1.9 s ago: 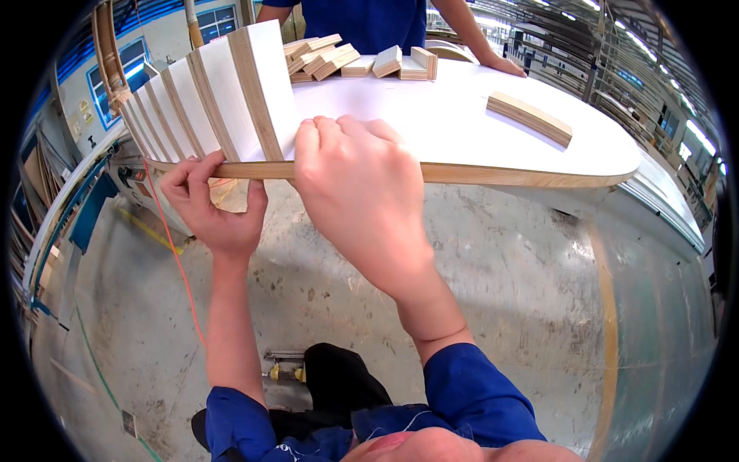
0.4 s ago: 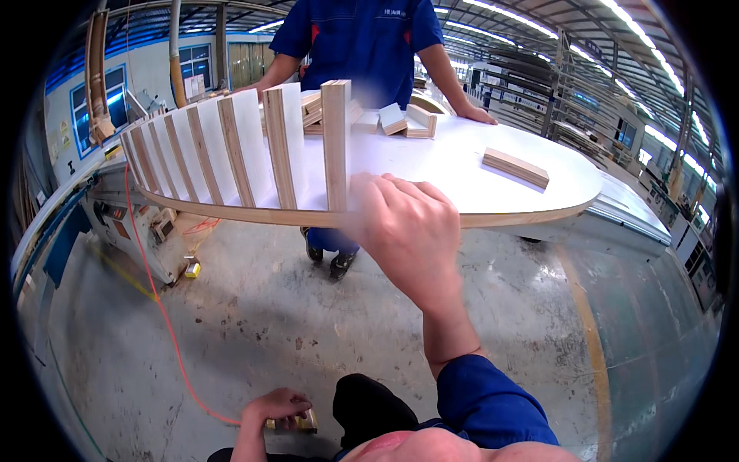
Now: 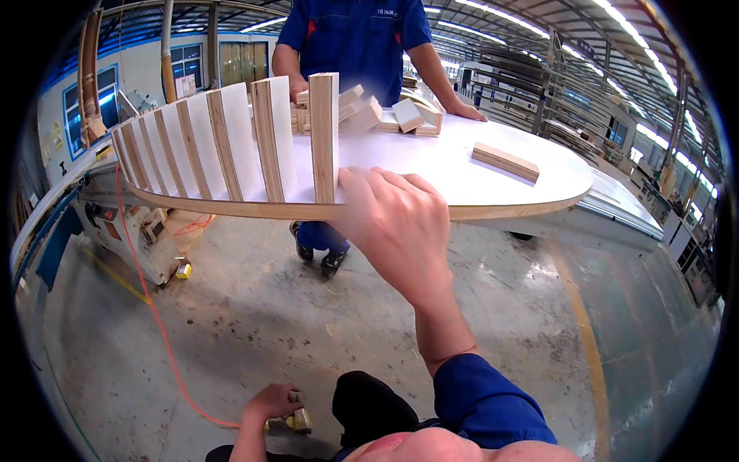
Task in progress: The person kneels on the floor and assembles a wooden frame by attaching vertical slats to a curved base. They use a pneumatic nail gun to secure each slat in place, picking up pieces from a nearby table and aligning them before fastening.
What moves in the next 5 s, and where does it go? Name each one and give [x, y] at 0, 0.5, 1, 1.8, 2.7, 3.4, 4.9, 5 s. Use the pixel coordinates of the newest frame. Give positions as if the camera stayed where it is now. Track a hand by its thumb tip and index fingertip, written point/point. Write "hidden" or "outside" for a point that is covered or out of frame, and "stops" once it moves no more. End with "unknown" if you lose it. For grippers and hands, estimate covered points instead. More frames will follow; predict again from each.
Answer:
white-faced plywood slat: hidden hidden hidden hidden [418, 114] [416, 151] [424, 187] [423, 190]
left hand: [302, 406]/[298, 392] [284, 356]/[282, 331] [288, 217]/[259, 195] [294, 215]/[256, 195] [299, 212]/[262, 196] [424, 177]/[438, 108] [467, 216]/[460, 157] [467, 219]/[461, 162]
right hand: [344, 200]/[352, 183] [336, 221]/[349, 190] [390, 182]/[388, 159] [385, 102]/[393, 99] [424, 132]/[417, 112] [427, 166]/[413, 137] [416, 193]/[387, 126] [415, 191]/[388, 130]

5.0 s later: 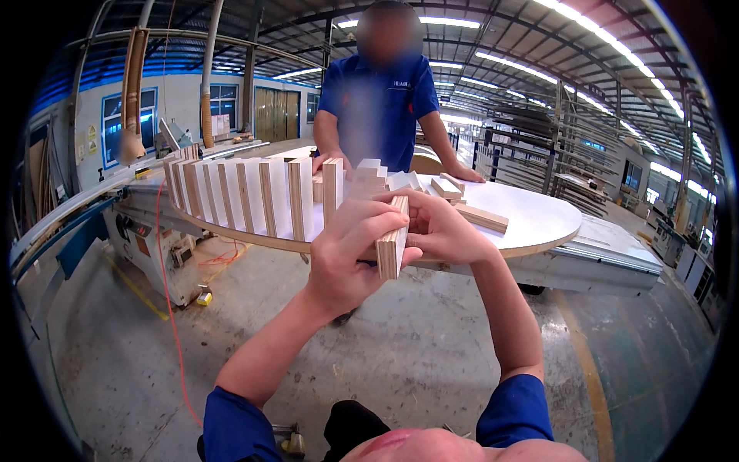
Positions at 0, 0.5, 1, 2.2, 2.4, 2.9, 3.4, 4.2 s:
white-faced plywood slat: [393, 238] [321, 169] [345, 189] [378, 202] [385, 203] [378, 202] stops
left hand: [418, 256]/[404, 219] [352, 161]/[314, 103] [371, 179]/[347, 116] [355, 261]/[326, 238] [360, 263]/[327, 238] [354, 257]/[326, 241] stops
right hand: [392, 240]/[377, 199] [388, 229]/[377, 208] [400, 246]/[393, 238] [367, 249]/[375, 224] [373, 253]/[380, 234] [369, 251]/[375, 229] [369, 247]/[376, 234] [367, 245]/[379, 234]

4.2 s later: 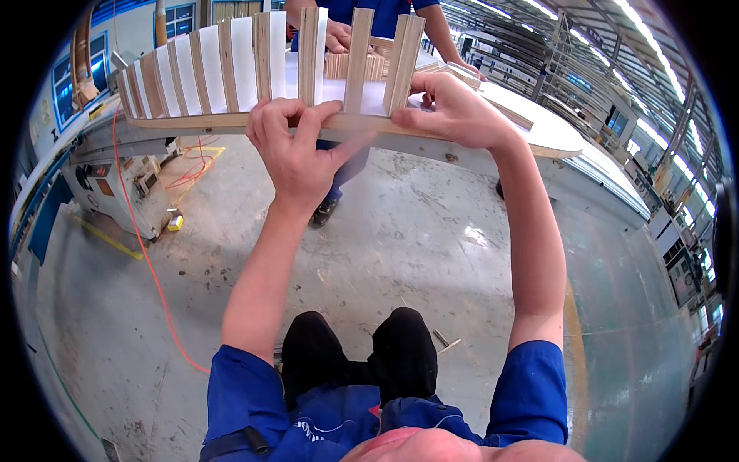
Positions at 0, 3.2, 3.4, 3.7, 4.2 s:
left hand: [368, 134]/[335, 108] [179, 284]/[144, 276] [45, 274]/[27, 267] [46, 310]/[55, 284] [302, 168]/[295, 125]

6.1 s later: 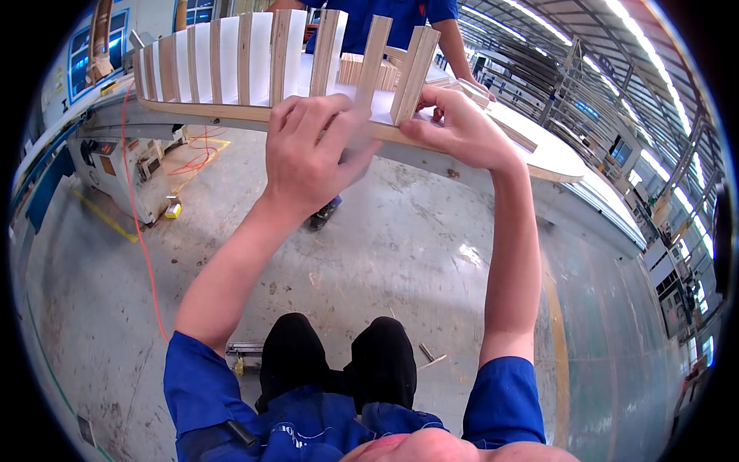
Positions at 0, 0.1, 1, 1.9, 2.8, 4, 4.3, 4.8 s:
white-faced plywood slat: [415, 75] [415, 75] [415, 74] [415, 77] [414, 79] [415, 79] [407, 77] [382, 81]
left hand: [365, 141]/[365, 116] [367, 138]/[364, 115] [358, 138]/[389, 124] [360, 139]/[388, 126] [357, 141]/[394, 130] [358, 140]/[396, 131] [358, 144]/[387, 133] [433, 212]/[469, 187]
right hand: [402, 124]/[407, 117] [402, 124]/[408, 116] [399, 127]/[405, 116] [410, 101]/[412, 95] [419, 34]/[421, 17] [420, 34]/[423, 13] [412, 32]/[415, 11] [382, 43]/[382, 36]

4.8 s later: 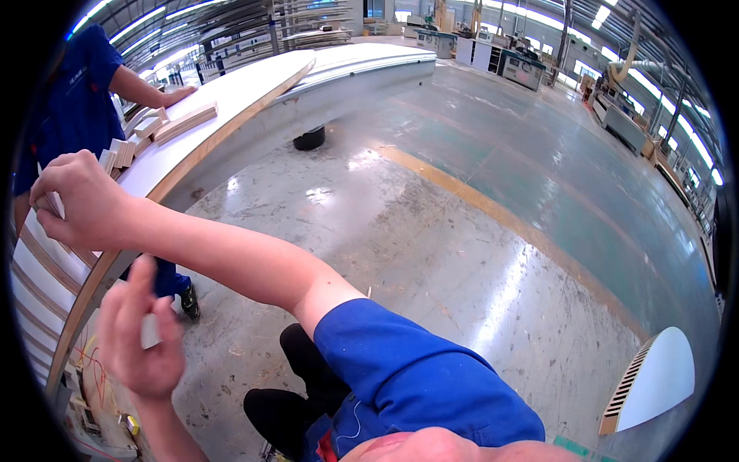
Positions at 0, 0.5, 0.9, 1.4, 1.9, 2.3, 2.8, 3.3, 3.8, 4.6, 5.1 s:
yellow-green pneumatic nail gun with orange hose: hidden hidden hidden [288, 440] [300, 442] [265, 432] [170, 357] [177, 322] [173, 324] [169, 328] [168, 327]
white-faced plywood slat: [69, 234] [76, 211] [77, 209] [94, 165] [79, 185] [70, 218] [70, 223] [71, 224] [74, 219] stops
left hand: [158, 298]/[144, 263] [481, 268]/[573, 242] [299, 314]/[332, 272] [297, 438]/[281, 436] [307, 441]/[295, 435] [268, 427]/[266, 431] [159, 365]/[163, 346] [160, 317]/[164, 317] [161, 315]/[160, 301] [159, 318]/[157, 301] [163, 321]/[165, 296]
right hand: [45, 214]/[41, 209] [43, 190]/[37, 176] [53, 184]/[43, 168] [55, 159]/[53, 144] [49, 168]/[41, 151] [41, 194]/[33, 182] [40, 201]/[31, 183] [39, 205]/[30, 186] [42, 198]/[34, 180] [42, 199]/[34, 179] [47, 203]/[37, 181]

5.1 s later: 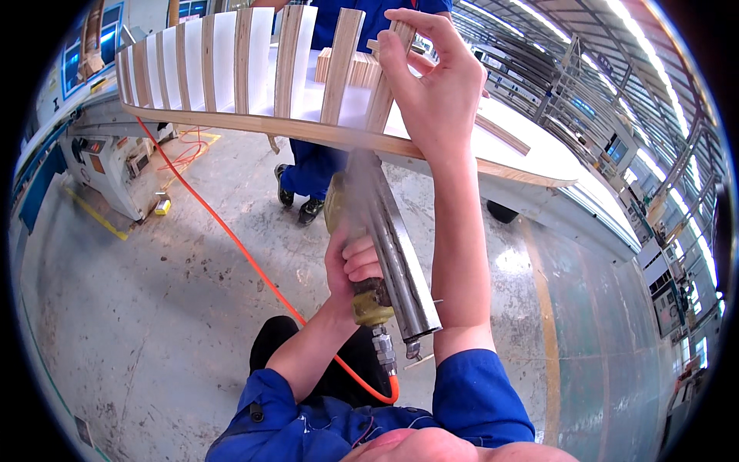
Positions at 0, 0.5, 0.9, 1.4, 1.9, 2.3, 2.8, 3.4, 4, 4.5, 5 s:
yellow-green pneumatic nail gun with orange hose: [372, 246] [373, 250] [374, 251] [375, 253] [377, 253] [381, 254] [379, 259] [341, 277] [264, 332] [255, 341] [255, 368]
left hand: [341, 225]/[374, 217] [339, 228]/[367, 218] [341, 229]/[366, 216] [341, 229]/[360, 219] [342, 231]/[362, 223] [343, 232]/[360, 227] [344, 239]/[364, 230] [305, 247]/[321, 246] [269, 336]/[260, 326] [264, 351]/[256, 347] [260, 383]/[251, 378]
right hand: [384, 39]/[391, 13] [391, 33]/[397, 11] [380, 37]/[389, 14] [377, 38]/[386, 14] [378, 38]/[389, 15] [379, 39]/[388, 16] [379, 37]/[389, 13] [382, 40]/[408, 8] [365, 138]/[375, 119] [523, 364]/[437, 192] [421, 158]/[430, 125]

